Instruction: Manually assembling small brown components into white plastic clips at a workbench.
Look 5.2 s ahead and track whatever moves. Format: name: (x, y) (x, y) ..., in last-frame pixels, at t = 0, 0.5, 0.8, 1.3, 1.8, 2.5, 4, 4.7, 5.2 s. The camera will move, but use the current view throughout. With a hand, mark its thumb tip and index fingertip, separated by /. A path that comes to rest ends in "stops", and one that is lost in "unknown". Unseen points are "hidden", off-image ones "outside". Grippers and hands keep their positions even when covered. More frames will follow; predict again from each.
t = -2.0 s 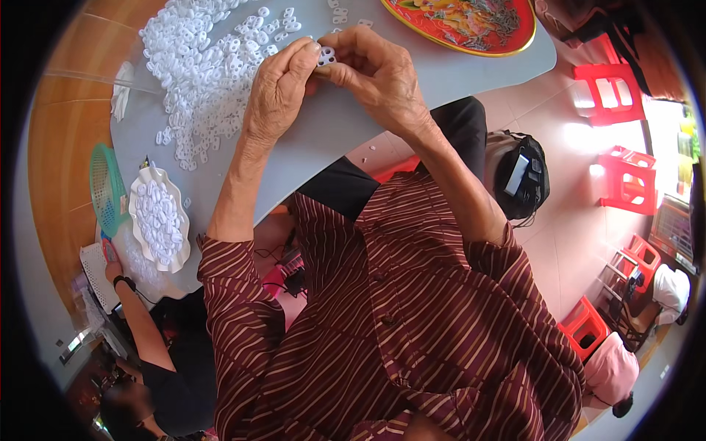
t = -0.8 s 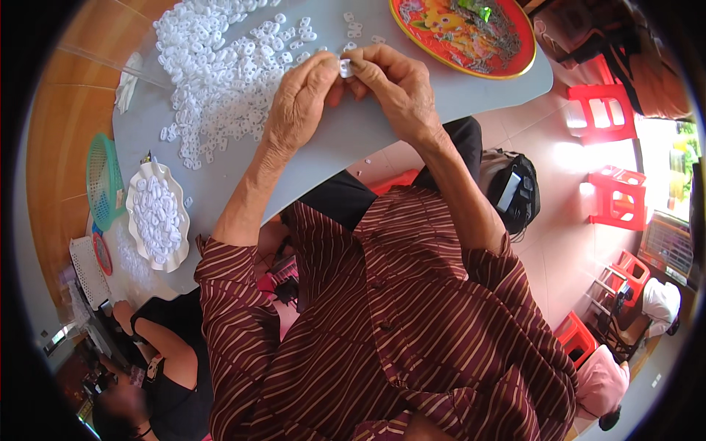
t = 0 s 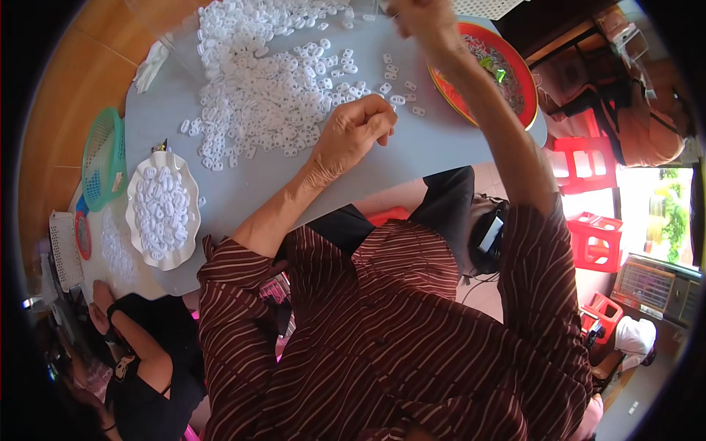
white plastic clip base: hidden hidden hidden hidden hidden (369, 92) (372, 109) (378, 114) (381, 124)
left hand: (392, 119)/(391, 127) (398, 122)/(394, 130) (397, 123)/(394, 130) (397, 126)/(394, 133) (379, 103)/(383, 113) (369, 100)/(369, 100) (366, 108)/(372, 113) (373, 108)/(376, 119) (375, 114)/(376, 123)
right hand: outside/(387, 13) (333, 70)/(328, 66) (350, 54)/(345, 52) (337, 60)/(332, 60) (358, 58)/(349, 49) (382, 96)/(375, 88) (446, 80)/(446, 78) (399, 117)/(389, 112) (396, 116)/(388, 114)

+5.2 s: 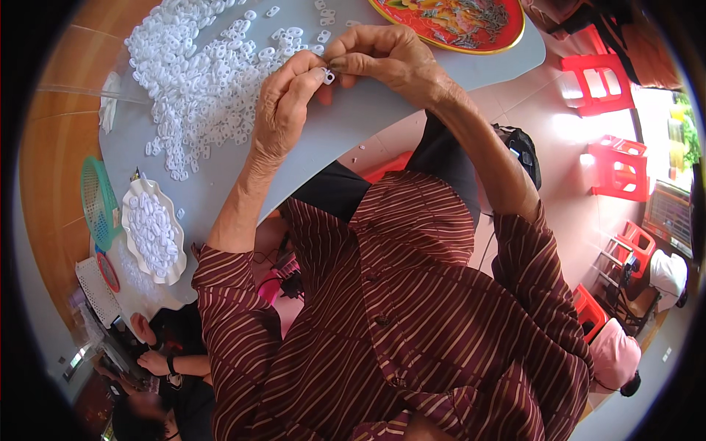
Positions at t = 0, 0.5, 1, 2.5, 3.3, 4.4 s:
white plastic clip base: (327, 76) (330, 76) (333, 77) (335, 72) (331, 62) (340, 60)
left hand: (313, 68)/(323, 76) (320, 70)/(328, 78) (325, 71)/(330, 79) (330, 70)/(332, 72) (331, 67)/(337, 67) (250, 61)/(251, 52)
right hand: (337, 62)/(330, 63) (340, 60)/(331, 49) (343, 63)/(335, 45) (339, 61)/(336, 60) (347, 44)/(344, 52) (343, 60)/(342, 59)

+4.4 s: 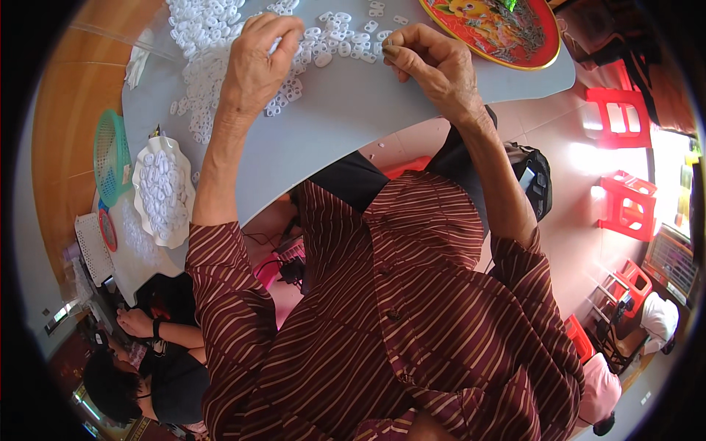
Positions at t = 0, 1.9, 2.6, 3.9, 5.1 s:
white plastic clip base: (387, 51) (394, 42) (394, 37) (393, 53) hidden
white plastic clip cover: hidden (373, 26) (391, 31) (391, 52) hidden
left hand: (297, 36)/(299, 27) (369, 24)/(375, 18) (385, 30)/(383, 35) (381, 40)/(375, 53) (360, 40)/(364, 54)
right hand: (391, 51)/(388, 50) (399, 43)/(397, 23) (402, 41)/(397, 21) (390, 63)/(397, 50) outside

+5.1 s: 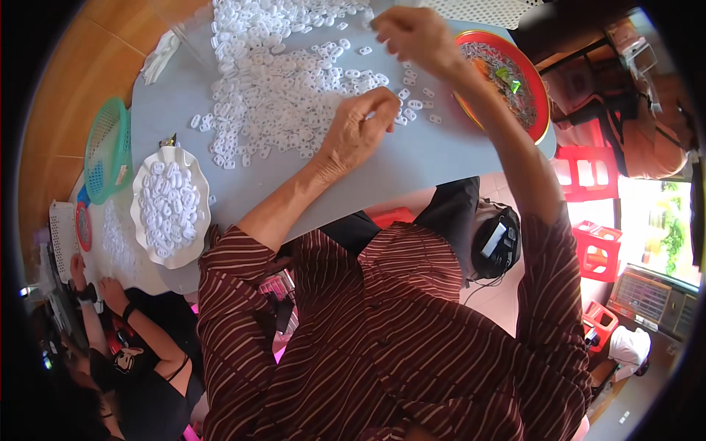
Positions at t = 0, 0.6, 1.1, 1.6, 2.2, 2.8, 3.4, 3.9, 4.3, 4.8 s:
white plastic clip base: hidden hidden hidden hidden hidden hidden (385, 70) (387, 78) (405, 104) (405, 113)
left hand: (393, 105)/(391, 117) (410, 116)/(407, 124) (407, 120)/(406, 126) (407, 122)/(403, 124) (396, 100)/(392, 111) (400, 112)/(395, 115) (377, 73)/(377, 79) (385, 81)/(386, 84) (402, 101)/(401, 111) (400, 111)/(400, 120)
right hand: (380, 29)/(374, 29) (373, 50)/(375, 45) (371, 54)/(372, 51) (372, 62)/(368, 52) (384, 48)/(376, 45) (390, 37)/(384, 34) (398, 68)/(387, 48) (398, 85)/(394, 80) (473, 66)/(472, 64) (483, 78)/(483, 76)

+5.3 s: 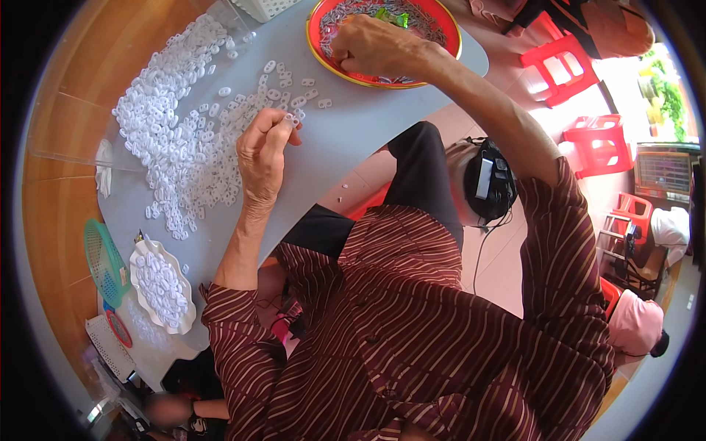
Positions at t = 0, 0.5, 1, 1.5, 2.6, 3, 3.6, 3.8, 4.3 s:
right hand: (344, 56)/(343, 54) (330, 49)/(335, 45) (293, 107)/(287, 95) (295, 109)/(290, 93) (289, 116)/(293, 113) (291, 111)/(294, 111) (305, 96)/(298, 102) (297, 109)/(297, 111) (296, 109)/(300, 117)

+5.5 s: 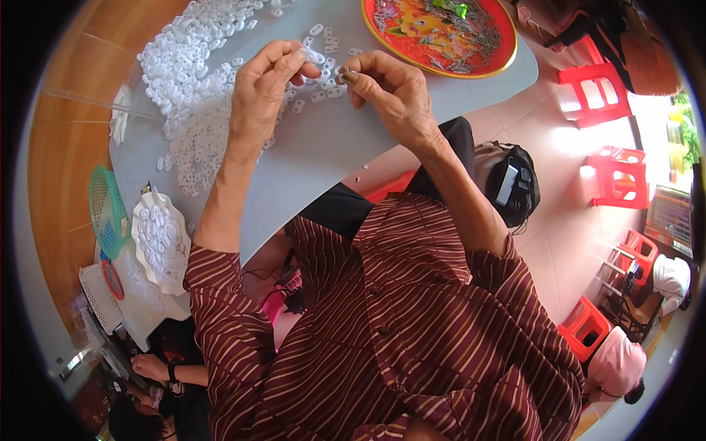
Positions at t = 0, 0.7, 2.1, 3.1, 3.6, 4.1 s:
white plastic clip base: (343, 75) (342, 76) (346, 70) (343, 76) (356, 68) (340, 79)
white plastic clip cover: (310, 55) (333, 78) (337, 78) (343, 90) (335, 72) (325, 73)
left hand: (299, 52)/(305, 49) (320, 77)/(330, 75) (336, 82)/(346, 71) (329, 85)/(344, 80) (323, 76)/(337, 68) (315, 72)/(330, 76)
right hand: (350, 78)/(346, 77) (353, 74)/(346, 71) (355, 71)/(351, 61) (352, 77)/(347, 65) (364, 71)/(362, 57) (349, 81)/(347, 66)

